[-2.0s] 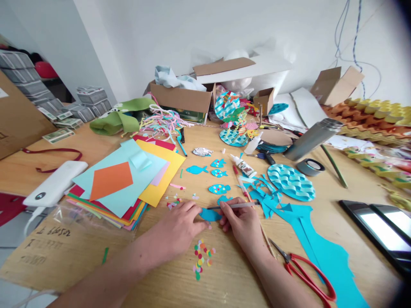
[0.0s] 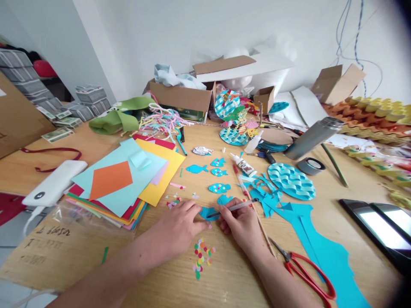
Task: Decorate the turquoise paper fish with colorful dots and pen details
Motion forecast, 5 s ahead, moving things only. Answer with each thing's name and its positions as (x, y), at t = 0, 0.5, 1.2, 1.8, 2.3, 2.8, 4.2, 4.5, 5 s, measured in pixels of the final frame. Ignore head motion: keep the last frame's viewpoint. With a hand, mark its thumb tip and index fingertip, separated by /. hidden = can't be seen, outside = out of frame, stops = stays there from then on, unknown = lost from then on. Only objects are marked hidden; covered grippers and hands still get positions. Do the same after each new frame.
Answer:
right hand: (217, 203)/(223, 213) (222, 200)/(228, 210) (222, 198)/(226, 208) (221, 198)/(226, 209) (221, 199)/(225, 209) (221, 199)/(226, 209) (219, 203)/(226, 215) (223, 199)/(230, 210) (225, 197)/(230, 208)

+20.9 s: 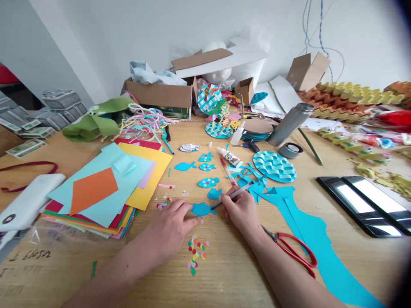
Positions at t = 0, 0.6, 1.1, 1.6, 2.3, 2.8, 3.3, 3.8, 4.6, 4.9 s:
gray pen with black tip: (232, 195) (231, 196) (243, 197) (231, 202) (230, 202) (228, 203) (228, 204) (239, 199) (226, 194) (222, 196)
left hand: (185, 222)/(202, 221) (184, 222)/(202, 220) (185, 222)/(202, 220) (180, 219)/(194, 215) (178, 217)/(198, 201) (180, 216)/(199, 198) (199, 220)/(206, 200) (207, 236)/(214, 217) (200, 234)/(209, 223) (199, 237)/(210, 223)
right hand: (221, 196)/(226, 201) (220, 196)/(226, 201) (229, 189)/(223, 192) (220, 195)/(214, 195) (220, 196)/(214, 196) (217, 198)/(212, 198) (217, 199)/(211, 199) (227, 192)/(219, 191) (221, 188)/(217, 196) (212, 193)/(216, 198)

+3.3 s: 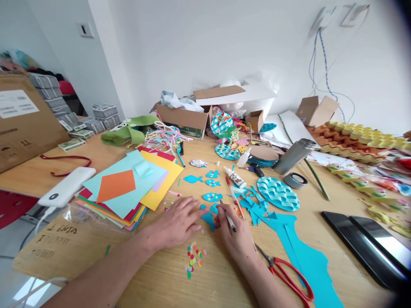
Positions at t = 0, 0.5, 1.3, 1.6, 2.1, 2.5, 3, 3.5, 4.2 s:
gray pen with black tip: (228, 217) (239, 214) (227, 207) (224, 209) stops
left hand: (200, 228)/(209, 211) (206, 245)/(215, 228) (199, 242)/(209, 234) stops
right hand: (219, 211)/(213, 211) (228, 205)/(222, 205) (223, 200)/(219, 209) (215, 204)/(218, 211) (214, 204)/(217, 212) (213, 204)/(216, 213) (212, 205)/(214, 214) (213, 205)/(215, 213) (214, 204)/(218, 213)

